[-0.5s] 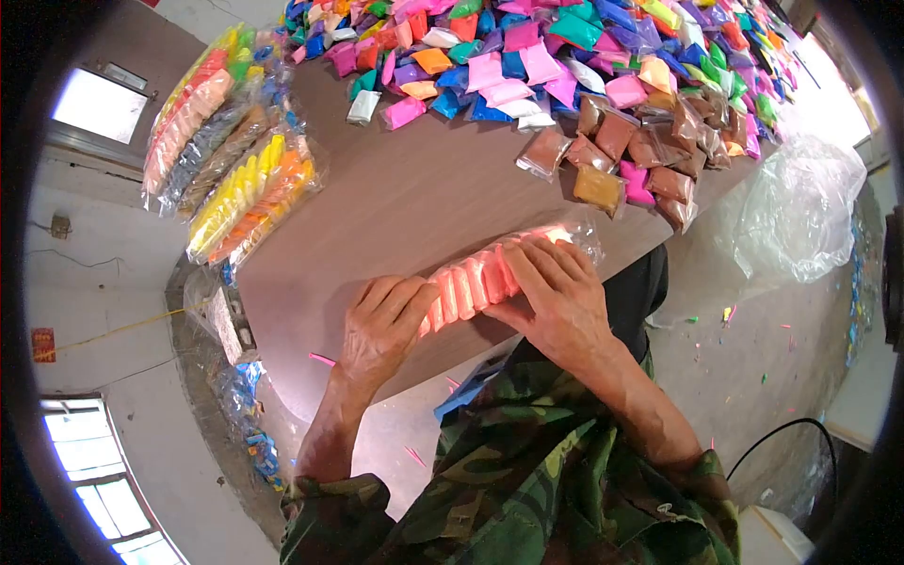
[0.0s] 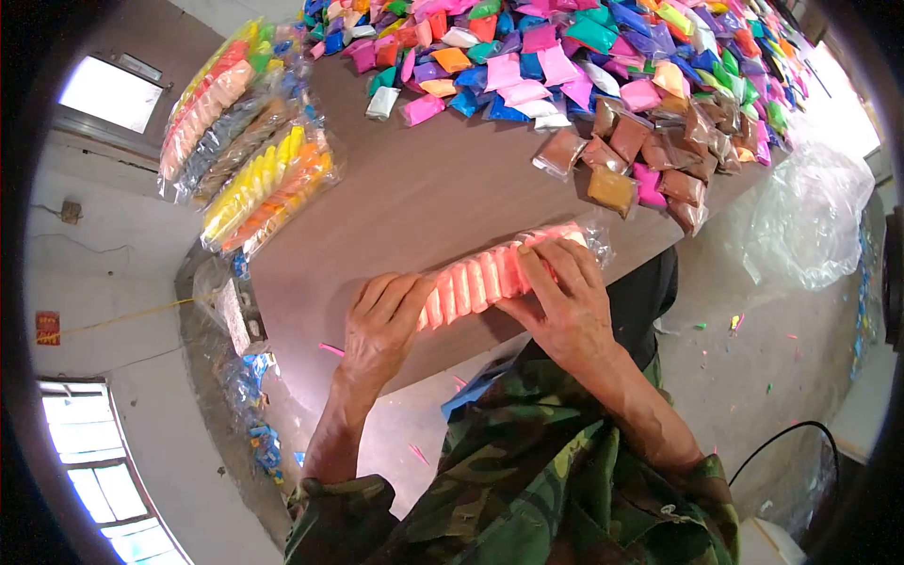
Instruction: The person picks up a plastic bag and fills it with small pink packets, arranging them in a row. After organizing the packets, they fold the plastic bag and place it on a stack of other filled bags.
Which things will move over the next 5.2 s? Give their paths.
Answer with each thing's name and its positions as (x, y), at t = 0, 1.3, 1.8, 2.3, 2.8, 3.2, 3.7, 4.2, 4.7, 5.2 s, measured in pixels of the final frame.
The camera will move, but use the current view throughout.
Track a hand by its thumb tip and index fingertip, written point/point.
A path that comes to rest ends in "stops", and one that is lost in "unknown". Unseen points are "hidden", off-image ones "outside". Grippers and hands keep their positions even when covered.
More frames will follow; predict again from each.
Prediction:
clear bag of pink packets: (487, 278) (487, 287) (495, 286) (499, 291) (511, 290) (515, 282) (460, 294) (440, 282) (408, 260) (320, 253)
left hand: (417, 302)/(429, 283) (438, 342)/(428, 310) (447, 339)/(446, 285) (472, 335)/(474, 292) (470, 334)/(470, 300) (462, 328)/(462, 294) (415, 300)/(418, 297) (390, 284)/(404, 294) (364, 292)/(381, 293) (316, 305)/(331, 297)
right hand: (509, 304)/(523, 254) (528, 302)/(543, 263) (545, 296)/(556, 272) (546, 305)/(555, 283) (559, 301)/(573, 272) (580, 293)/(590, 260) (534, 258)/(544, 252) (510, 213)/(505, 209) (449, 170)/(445, 173) (299, 210)/(305, 210)

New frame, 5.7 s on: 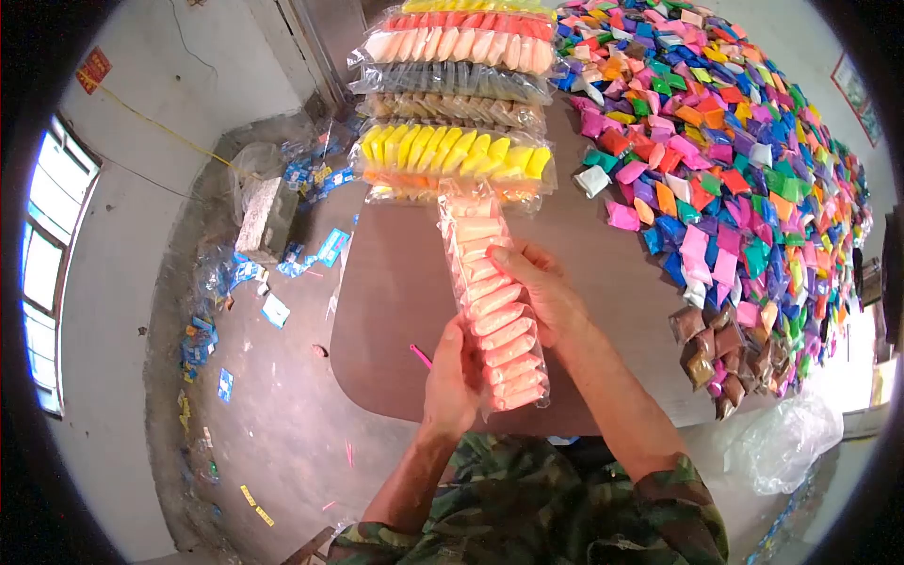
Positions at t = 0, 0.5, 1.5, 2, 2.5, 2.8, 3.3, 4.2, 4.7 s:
clear bag of pink packets: (492, 297) (500, 321) (519, 326) (451, 185) (449, 130) stops
left hand: (467, 330)/(481, 308) (503, 343)/(508, 322) (528, 349)/(524, 320) (444, 180)/(457, 171) (442, 115)/(450, 123) (433, 111)/(453, 135) (444, 133)/(453, 137) (434, 158)/(429, 165) (386, 130)/(389, 139)
right hand: (498, 252)/(493, 254) (519, 275)/(502, 277) (547, 283)/(519, 274) (587, 230)/(558, 226) (515, 171)/(548, 129) (522, 151)/(533, 122) (529, 128)/(525, 122) (530, 132)/(528, 122) (531, 144)/(532, 121)

